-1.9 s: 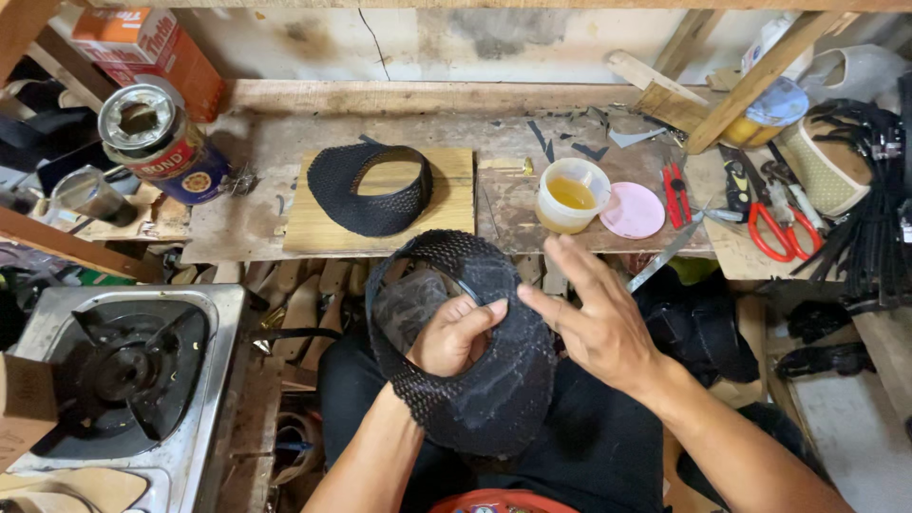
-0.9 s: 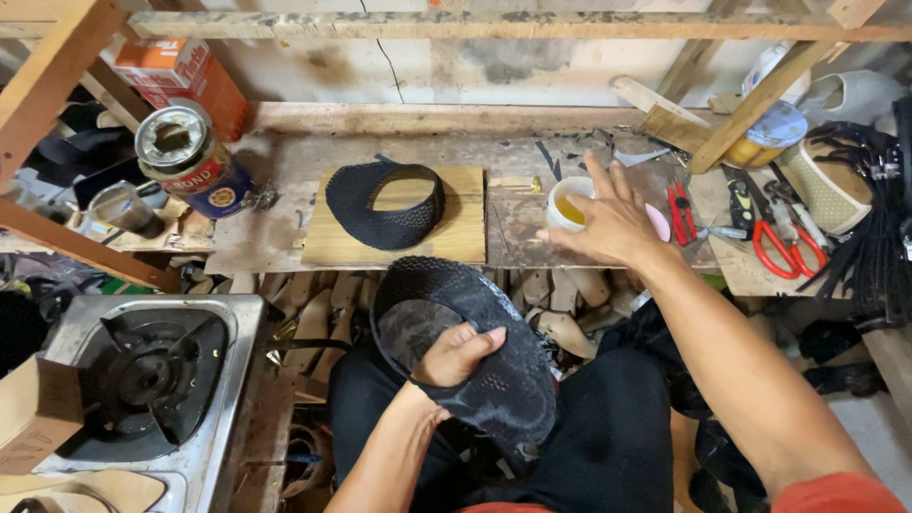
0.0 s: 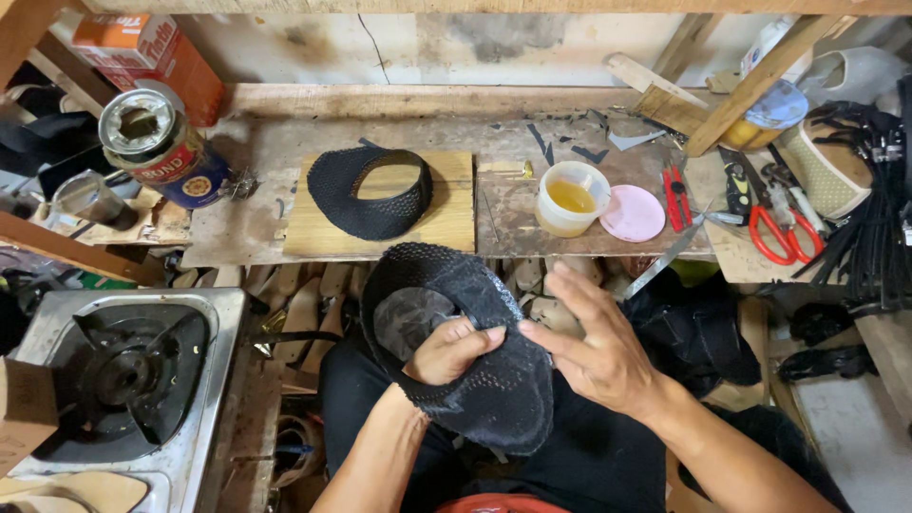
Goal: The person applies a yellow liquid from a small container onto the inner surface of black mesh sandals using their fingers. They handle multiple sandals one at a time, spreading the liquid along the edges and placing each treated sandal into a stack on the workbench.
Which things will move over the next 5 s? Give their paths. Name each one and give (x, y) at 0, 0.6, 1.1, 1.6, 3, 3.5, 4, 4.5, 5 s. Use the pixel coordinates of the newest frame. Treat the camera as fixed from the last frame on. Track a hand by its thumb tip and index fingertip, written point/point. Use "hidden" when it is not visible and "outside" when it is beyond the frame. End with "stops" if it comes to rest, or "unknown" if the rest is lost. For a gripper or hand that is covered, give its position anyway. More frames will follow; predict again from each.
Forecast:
black mesh sandal upper: (477, 359) (437, 304) (435, 310) (437, 320) (445, 382) (475, 392) (464, 401) (469, 390) (460, 389)
left hand: (498, 332)/(515, 345) (486, 307)/(501, 319) (483, 316)/(492, 337) (475, 318)/(494, 334) (458, 314)/(483, 317) (481, 334)/(519, 333) (484, 341)/(515, 336) (486, 335)/(508, 330) (470, 325)/(490, 313)
right hand: (556, 329)/(526, 313) (542, 311)/(535, 264) (551, 214)/(568, 202) (550, 320)/(526, 297) (558, 206)/(574, 188) (559, 335)/(525, 314) (555, 339)/(522, 330) (556, 339)/(533, 333) (560, 300)/(529, 285)

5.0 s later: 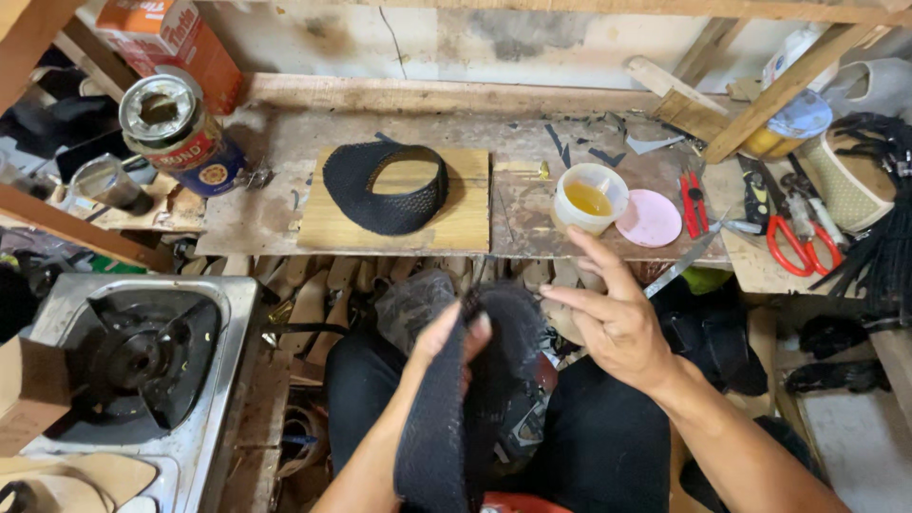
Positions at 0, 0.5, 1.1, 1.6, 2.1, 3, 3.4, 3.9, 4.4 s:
black mesh sandal upper: (470, 388) (486, 391) (465, 380) (478, 377) (485, 379) (487, 386) (482, 383) (487, 366) (473, 365)
left hand: (483, 324)/(503, 314) (500, 332)/(528, 327) (471, 316)/(484, 311) (475, 320)/(488, 313) (475, 326)/(492, 313) (490, 338)/(515, 324) (489, 326)/(509, 320) (500, 321)/(521, 320) (479, 310)/(492, 302)
right hand: (573, 303)/(543, 287) (558, 305)/(527, 283) (568, 315)/(538, 300) (563, 234)/(580, 199) (552, 332)/(539, 301) (561, 326)/(535, 314) (558, 324)/(537, 315) (533, 324)/(528, 271) (577, 213)/(590, 204)

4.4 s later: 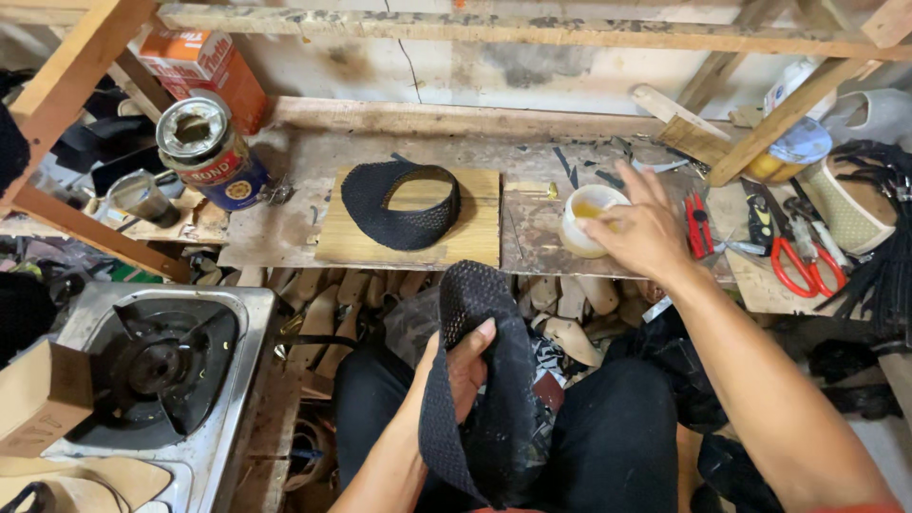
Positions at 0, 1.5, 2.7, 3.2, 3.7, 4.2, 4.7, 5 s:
black mesh sandal upper: (482, 378) (489, 372) (491, 376) (492, 380) (480, 360) (439, 336) (431, 344) (439, 336)
left hand: (488, 323)/(501, 316) (486, 304)/(490, 318) (507, 335)/(508, 379) (503, 344)/(514, 377) (484, 336)/(499, 335) (482, 341)/(492, 350) (463, 347)/(479, 357) (477, 331)/(493, 338)
right hand: (584, 233)/(596, 224) (559, 357)/(545, 332) (550, 356)/(525, 331) (566, 357)/(539, 334) (553, 371)/(534, 358) (547, 337)/(540, 302) (582, 238)/(598, 223) (565, 321)/(554, 301)

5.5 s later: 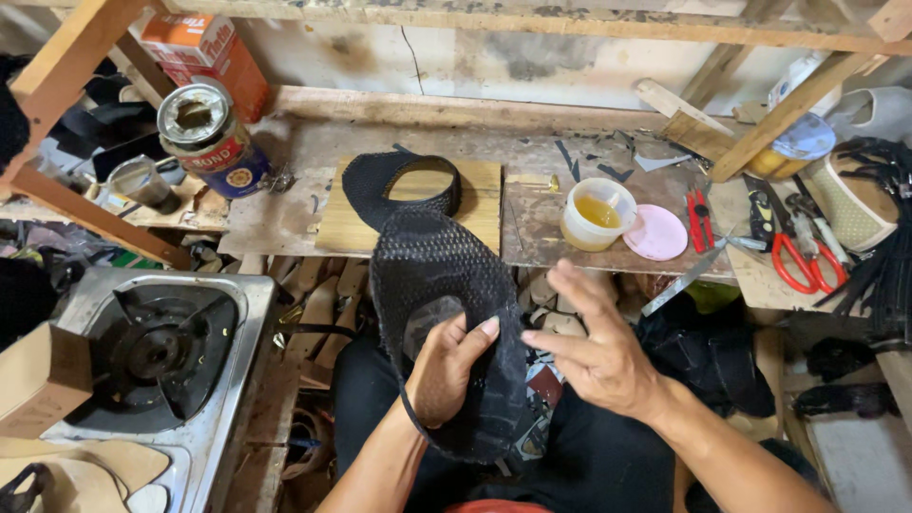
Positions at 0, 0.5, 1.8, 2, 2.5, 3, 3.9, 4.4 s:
black mesh sandal upper: (449, 321) (465, 317) (451, 300) (460, 308) (440, 316) (428, 362) (442, 348) (441, 349)
left hand: (493, 325)/(515, 326) (494, 307)/(507, 308) (496, 329)/(515, 322) (507, 330)/(525, 321) (493, 328)/(511, 317) (479, 321)/(491, 301) (482, 323)/(494, 298) (496, 330)/(516, 313)
right hand: (556, 347)/(524, 335) (525, 368)/(522, 307) (546, 352)/(514, 330) (554, 351)/(527, 324) (558, 372)/(525, 355) (540, 388)/(514, 383) (599, 249)/(605, 224) (553, 342)/(537, 313)

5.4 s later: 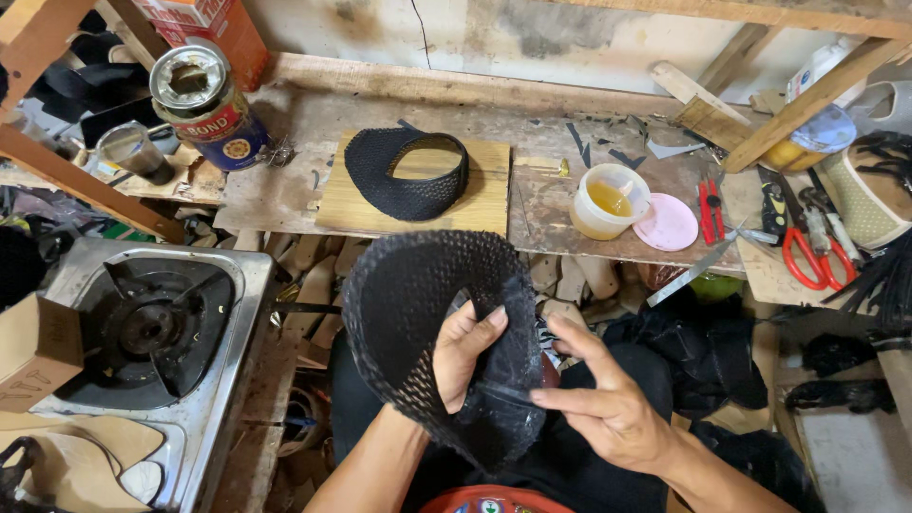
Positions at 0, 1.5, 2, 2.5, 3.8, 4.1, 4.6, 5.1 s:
black mesh sandal upper: (439, 335) (545, 316) outside outside hidden hidden hidden hidden
black mesh sandal upper: (405, 174) (405, 174) hidden hidden (455, 146) (386, 325) (489, 389) (469, 331)
left hand: (504, 314)/(523, 303) (493, 349)/(497, 348) (450, 302)/(469, 294) (443, 314)/(458, 302) (409, 200)/(401, 184) (394, 234)/(398, 223) (502, 326)/(509, 321) (480, 328)/(482, 330)
right hand: (562, 406)/(537, 396) (591, 422)/(643, 386) outside outside (720, 431)/(749, 407) (656, 378)/(669, 344) (530, 369)/(557, 306) (564, 359)/(584, 304)

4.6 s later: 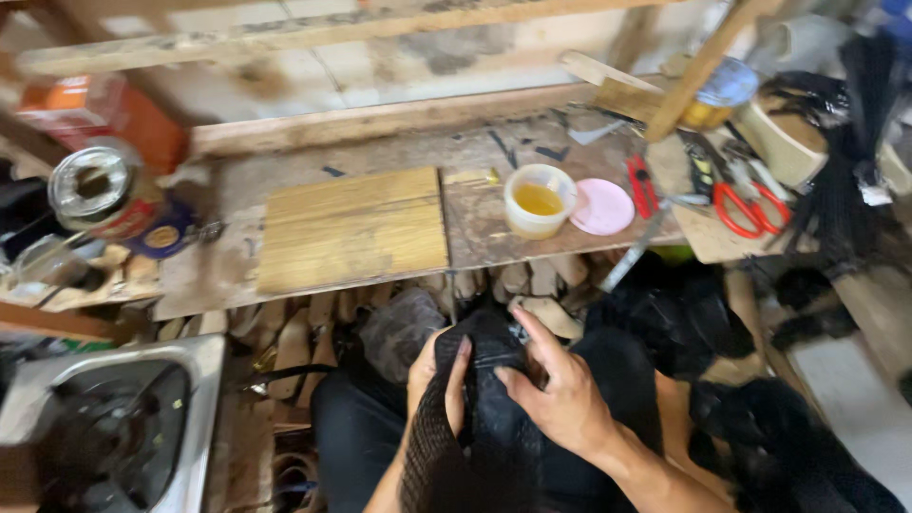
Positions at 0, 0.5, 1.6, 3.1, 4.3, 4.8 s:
black mesh sandal upper: (470, 413) (443, 357) (396, 402) (412, 391) (452, 393) (450, 395)
left hand: (470, 345)/(477, 337) (453, 351)/(456, 352) (403, 331)/(426, 324) (414, 306)/(429, 307) (446, 320)/(465, 309) (441, 325)/(455, 315)
right hand: (507, 381)/(520, 311) (527, 369)/(536, 308) (535, 226)/(549, 234) (539, 286)/(511, 273) (522, 333)/(491, 314) (526, 358)/(493, 349)

